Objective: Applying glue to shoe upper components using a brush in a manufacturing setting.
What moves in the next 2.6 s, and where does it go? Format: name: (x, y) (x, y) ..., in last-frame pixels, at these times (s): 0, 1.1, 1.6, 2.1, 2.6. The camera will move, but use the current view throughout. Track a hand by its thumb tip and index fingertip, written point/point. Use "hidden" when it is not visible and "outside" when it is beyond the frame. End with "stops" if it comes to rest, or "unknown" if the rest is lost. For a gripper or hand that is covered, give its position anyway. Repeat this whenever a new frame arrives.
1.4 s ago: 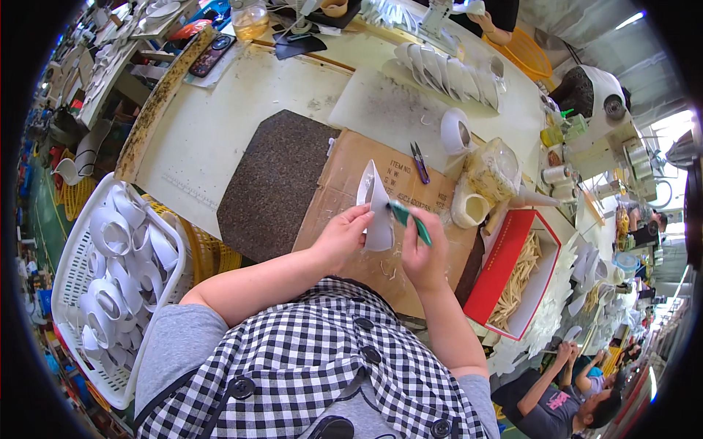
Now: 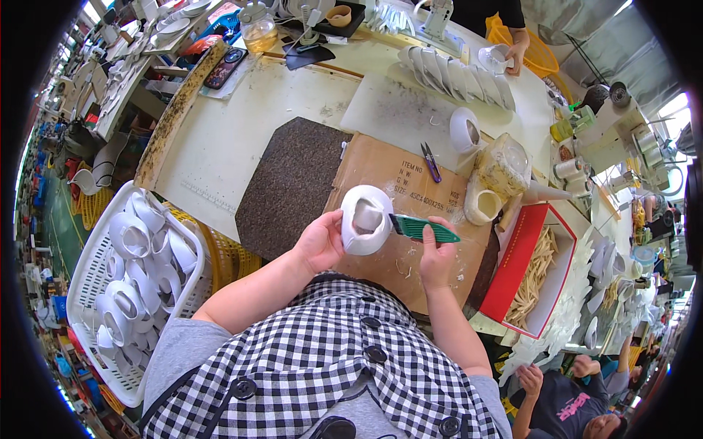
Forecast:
white shoe upper piece: (366, 219) (353, 230) (357, 228) (360, 202) (349, 186)
green-handled glue brush: (424, 229) (380, 214) (436, 253) (509, 214) (387, 193)
left hand: (340, 211)/(356, 209) (326, 221)/(335, 230) (326, 214)/(341, 220) (342, 213)/(346, 187) (321, 183)/(345, 175)
right hand: (424, 228)/(429, 220) (383, 214)/(382, 207) (440, 254)/(444, 246) (513, 213)/(517, 208) (373, 193)/(375, 187)

